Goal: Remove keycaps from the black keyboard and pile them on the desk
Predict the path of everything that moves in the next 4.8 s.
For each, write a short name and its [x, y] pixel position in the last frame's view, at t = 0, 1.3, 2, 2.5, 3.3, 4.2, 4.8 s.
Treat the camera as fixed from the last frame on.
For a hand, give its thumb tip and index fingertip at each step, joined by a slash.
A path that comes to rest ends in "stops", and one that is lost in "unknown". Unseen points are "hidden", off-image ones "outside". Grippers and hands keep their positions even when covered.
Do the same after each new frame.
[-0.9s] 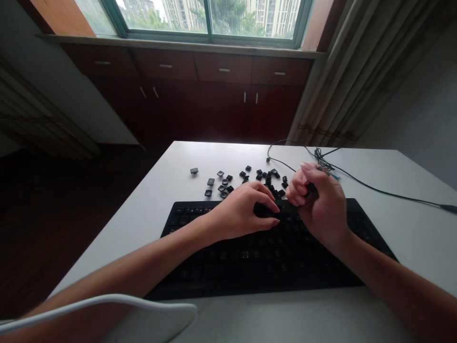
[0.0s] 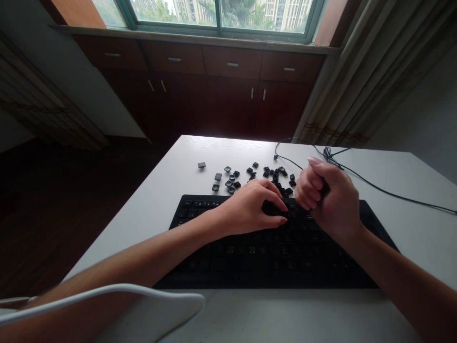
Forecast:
black wire keycap puller: [320, 189] hidden [317, 204] [317, 196] [297, 198] [313, 203] [326, 203]
left hand: [286, 222]/[288, 214] [285, 219]/[287, 214] [286, 219]/[286, 212] [285, 220]/[286, 214] [274, 220]/[285, 213] [287, 219]/[290, 211] [287, 219]/[288, 211]
right hand: [308, 159]/[321, 188] [308, 162]/[321, 200] [315, 161]/[329, 197] [309, 163]/[314, 201] [287, 170]/[293, 205] [317, 155]/[333, 193] [329, 154]/[342, 189]

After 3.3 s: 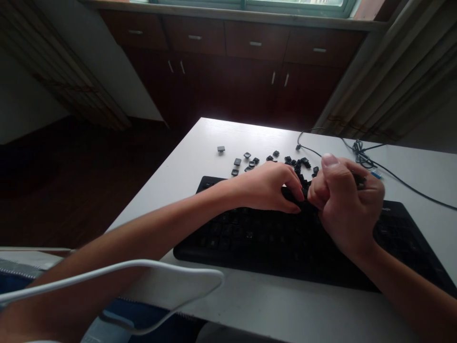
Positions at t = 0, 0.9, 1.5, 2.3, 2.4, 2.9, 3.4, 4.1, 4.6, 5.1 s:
black wire keycap puller: [336, 188] [352, 196] [370, 197] [371, 198] [371, 198] [368, 197] [368, 198] [379, 199] [372, 199] [363, 198]
left hand: [297, 210]/[310, 204] [310, 211]/[314, 204] [311, 210]/[312, 203] [313, 212]/[315, 209] [314, 212]/[318, 211] [317, 209]/[326, 201] [316, 211]/[320, 203] [315, 213]/[320, 215] stops
right hand: [327, 156]/[328, 196] [368, 141]/[381, 187] [385, 140]/[395, 183] [381, 142]/[392, 186] [380, 143]/[391, 186] [379, 144]/[387, 185] [378, 144]/[386, 184] [391, 140]/[389, 181] [387, 139]/[392, 176] [380, 143]/[391, 178]

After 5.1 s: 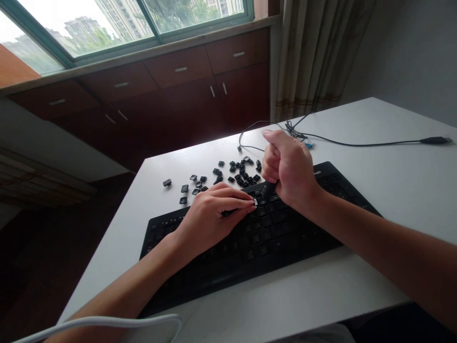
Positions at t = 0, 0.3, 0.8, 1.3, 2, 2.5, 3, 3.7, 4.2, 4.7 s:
black wire keycap puller: [273, 182] [273, 182] [272, 184] [272, 184] [263, 186] [264, 186] [260, 187] [249, 189] [244, 188] [284, 153]
left hand: [253, 209]/[259, 208] [253, 209]/[256, 208] [253, 210]/[255, 208] [252, 209]/[255, 210] [252, 209]/[259, 209] [252, 208]/[258, 210] [252, 209]/[246, 194] [251, 215]/[242, 207] [242, 222]/[242, 179] [190, 205]/[194, 197]
right hand: [263, 131]/[283, 156] [264, 131]/[282, 157] [262, 132]/[282, 158] [262, 132]/[281, 158] [252, 138]/[272, 171] [254, 139]/[273, 171] [246, 142]/[264, 176] [235, 161]/[251, 195] [228, 171]/[243, 199] [279, 106]/[299, 139]

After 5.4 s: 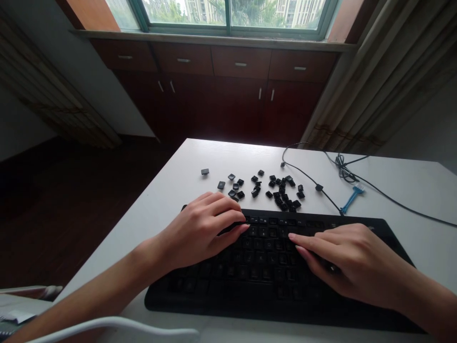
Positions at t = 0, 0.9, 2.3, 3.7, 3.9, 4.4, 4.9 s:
black wire keycap puller: [330, 266] [314, 235] [311, 194] [338, 216] [351, 210] [338, 220] [335, 240]
left hand: [241, 228]/[244, 225] [242, 227]/[244, 226] [241, 227]/[246, 226] [240, 226]/[245, 225] [240, 226]/[244, 226] [257, 236]/[266, 215] [266, 246]/[279, 245]
right hand: [306, 254]/[289, 243] [292, 239]/[293, 231] [315, 206]/[305, 201] [314, 227]/[322, 223] [322, 213]/[331, 222] [327, 207]/[300, 222] [299, 260]/[281, 241]

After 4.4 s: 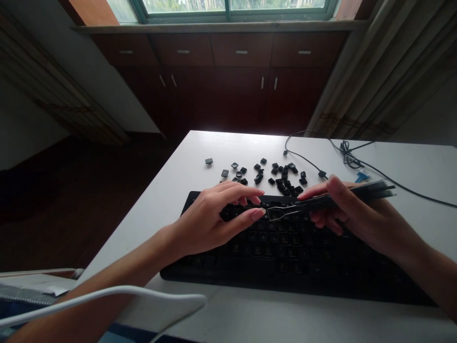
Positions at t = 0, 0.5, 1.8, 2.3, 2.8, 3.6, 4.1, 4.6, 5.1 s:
black wire keycap puller: [337, 198] [333, 215] [369, 204] [361, 190] [333, 185] [321, 196] [316, 202] [332, 192] [306, 180]
left hand: [258, 215]/[267, 196] [267, 223]/[279, 222] [244, 203]/[249, 203] [254, 204]/[260, 199] [293, 224]/[296, 210] [290, 221]/[293, 214] [280, 216]/[283, 212] [275, 207]/[282, 206] [275, 209]/[281, 208]
right hand: [326, 186]/[300, 203] [297, 234]/[281, 219] [311, 211]/[308, 212] [309, 203]/[313, 214] [294, 199]/[309, 212] [294, 196]/[309, 206] [291, 195]/[305, 207] [296, 190]/[311, 207] [290, 190]/[306, 206]

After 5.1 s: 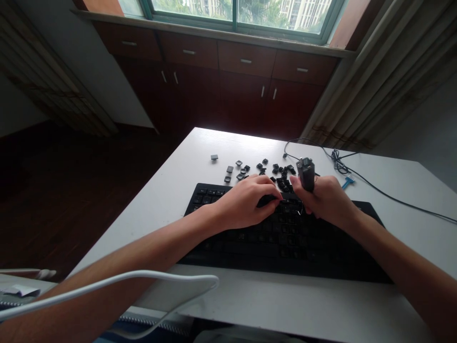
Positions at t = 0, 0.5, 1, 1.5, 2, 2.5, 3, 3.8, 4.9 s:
black wire keycap puller: [306, 178] [295, 194] [318, 188] [308, 178] [296, 180] [293, 188] [290, 189] [307, 192] [342, 182]
left hand: [278, 202]/[282, 201] [278, 203]/[283, 201] [279, 203]/[283, 202] [281, 207]/[285, 204] [281, 206]/[285, 204] [280, 206]/[285, 203] [280, 207]/[286, 205] [264, 187]/[264, 191] [299, 214]/[304, 210]
right hand: [291, 186]/[304, 201] [287, 195]/[301, 200] [288, 192]/[299, 200] [292, 184]/[308, 199] [285, 190]/[295, 197] [290, 196]/[300, 200] [290, 205]/[308, 207] [300, 206]/[314, 215] [322, 190]/[324, 203]

